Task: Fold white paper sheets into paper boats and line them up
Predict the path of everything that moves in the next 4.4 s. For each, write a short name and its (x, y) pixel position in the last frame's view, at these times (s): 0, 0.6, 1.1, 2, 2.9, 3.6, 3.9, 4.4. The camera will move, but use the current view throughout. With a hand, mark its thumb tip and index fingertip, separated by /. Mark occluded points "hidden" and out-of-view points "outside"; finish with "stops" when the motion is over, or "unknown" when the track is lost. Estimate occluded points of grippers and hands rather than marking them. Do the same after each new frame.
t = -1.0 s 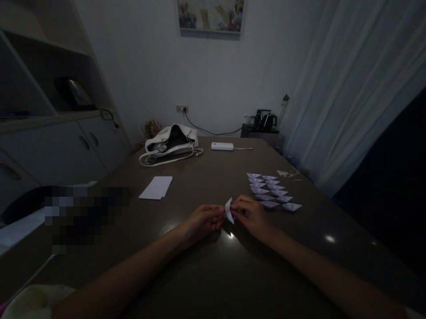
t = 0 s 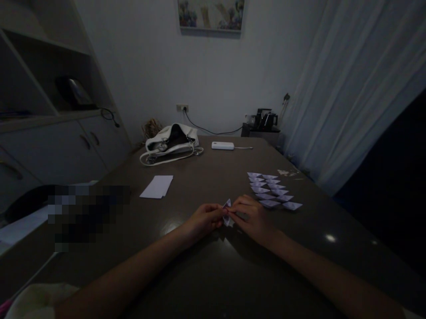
left hand: (229, 211)/(227, 214) (226, 207)/(226, 212) (228, 209)/(229, 213) (225, 202)/(224, 211) (227, 204)/(227, 210) (229, 209)/(229, 217) stops
right hand: (228, 212)/(225, 213) (231, 207)/(228, 207) (230, 205)/(229, 204) (232, 206)/(231, 207) (233, 206)/(232, 207) (232, 213)/(230, 215) (232, 214)/(232, 217) (228, 211)/(226, 205)

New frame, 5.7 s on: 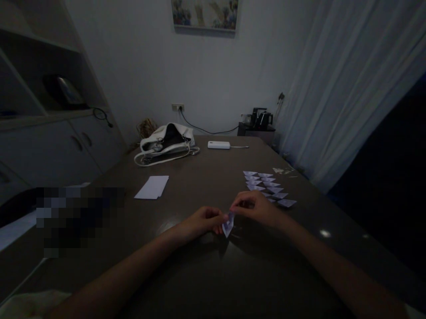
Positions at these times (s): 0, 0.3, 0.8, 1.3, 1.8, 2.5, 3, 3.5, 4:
white paper boat: (228, 223) (227, 222) (227, 223) (228, 210) (228, 208) (225, 210) (225, 213) (237, 180) (235, 170)
left hand: (229, 217)/(225, 227) (228, 213)/(226, 227) (227, 213)/(226, 226) (227, 215)/(224, 210) (219, 212)/(225, 211) (218, 212)/(220, 209) (219, 214)/(221, 212) (213, 206)/(216, 204) (213, 208)/(217, 209)
right hand: (231, 209)/(232, 212) (234, 211)/(234, 212) (234, 210)/(235, 212) (236, 201)/(236, 203) (236, 200)/(236, 204) (235, 207)/(232, 209) (235, 211)/(232, 212) (247, 181)/(245, 182) (244, 168)/(242, 169)

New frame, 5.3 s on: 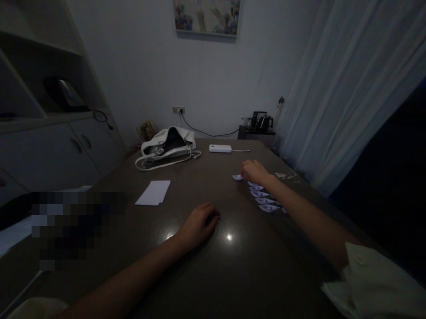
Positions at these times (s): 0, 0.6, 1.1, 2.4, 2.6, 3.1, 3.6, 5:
white paper sheet: (154, 192) (154, 192) (154, 192) (154, 192) (154, 192) (154, 192) (154, 192) (162, 197)
left hand: (217, 217)/(221, 218) (193, 203)/(195, 199) (152, 204)/(157, 195) (156, 204)/(160, 196) (157, 202)/(160, 197) (166, 185)/(166, 183) stops
right hand: (245, 176)/(243, 176) (233, 184)/(230, 184) (218, 219)/(211, 219) stops

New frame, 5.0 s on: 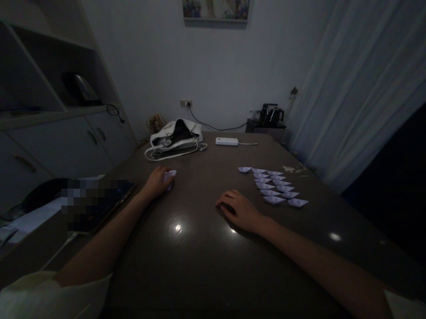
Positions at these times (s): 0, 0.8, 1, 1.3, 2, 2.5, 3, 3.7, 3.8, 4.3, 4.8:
white paper sheet: (169, 178) (170, 178) (170, 180) (169, 180) (168, 161) (211, 201) (220, 201) (221, 210) stops
left hand: (173, 176)/(172, 172) (173, 176)/(171, 174) (172, 175)/(171, 174) (170, 174)/(171, 174) (159, 161)/(163, 159) (204, 184)/(201, 181) (209, 200)/(208, 189) (206, 205)/(210, 208) (206, 206)/(210, 208) (211, 220)/(209, 210) (211, 222)/(211, 212)
right hand: (223, 207)/(216, 207) (224, 207)/(216, 206) (223, 207)/(216, 207) (223, 207)/(216, 207) (223, 208)/(216, 207) (223, 199)/(221, 200) (228, 200)/(229, 201) (234, 204)/(228, 207) (234, 205)/(228, 207) (234, 208)/(227, 210) (234, 208)/(227, 211)

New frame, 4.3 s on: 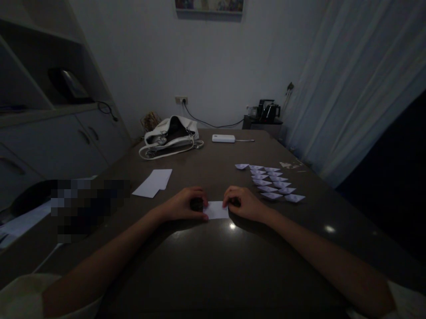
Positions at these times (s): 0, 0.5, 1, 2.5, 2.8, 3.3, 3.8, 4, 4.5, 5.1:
left hand: (208, 218)/(206, 208) (208, 220)/(208, 210) (207, 213)/(209, 211) (205, 213)/(209, 213) (205, 213)/(209, 213) (205, 213)/(209, 213) (206, 213)/(209, 213) (206, 213)/(209, 213) (206, 213)/(209, 212) (207, 209)/(212, 210)
right hand: (231, 205)/(224, 208) (231, 206)/(224, 209) (231, 205)/(224, 208) (232, 205)/(224, 209) (228, 207)/(220, 204) (228, 209)/(215, 204) (232, 202)/(225, 203) (235, 201)/(228, 203) (231, 202)/(222, 204) (227, 206)/(222, 205)

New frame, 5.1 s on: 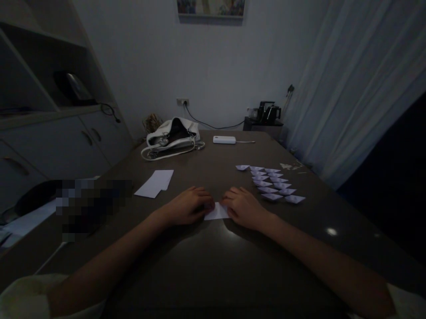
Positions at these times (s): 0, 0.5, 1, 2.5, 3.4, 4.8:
left hand: (208, 209)/(212, 210) (202, 205)/(208, 209) (211, 205)/(210, 202) (216, 200)/(208, 214) (212, 206)/(218, 202) (217, 202)/(215, 203)
right hand: (228, 206)/(223, 206) (226, 209)/(223, 209) (221, 214)/(223, 208) (226, 190)/(232, 202) (222, 197)/(227, 206) (219, 203)/(221, 211)

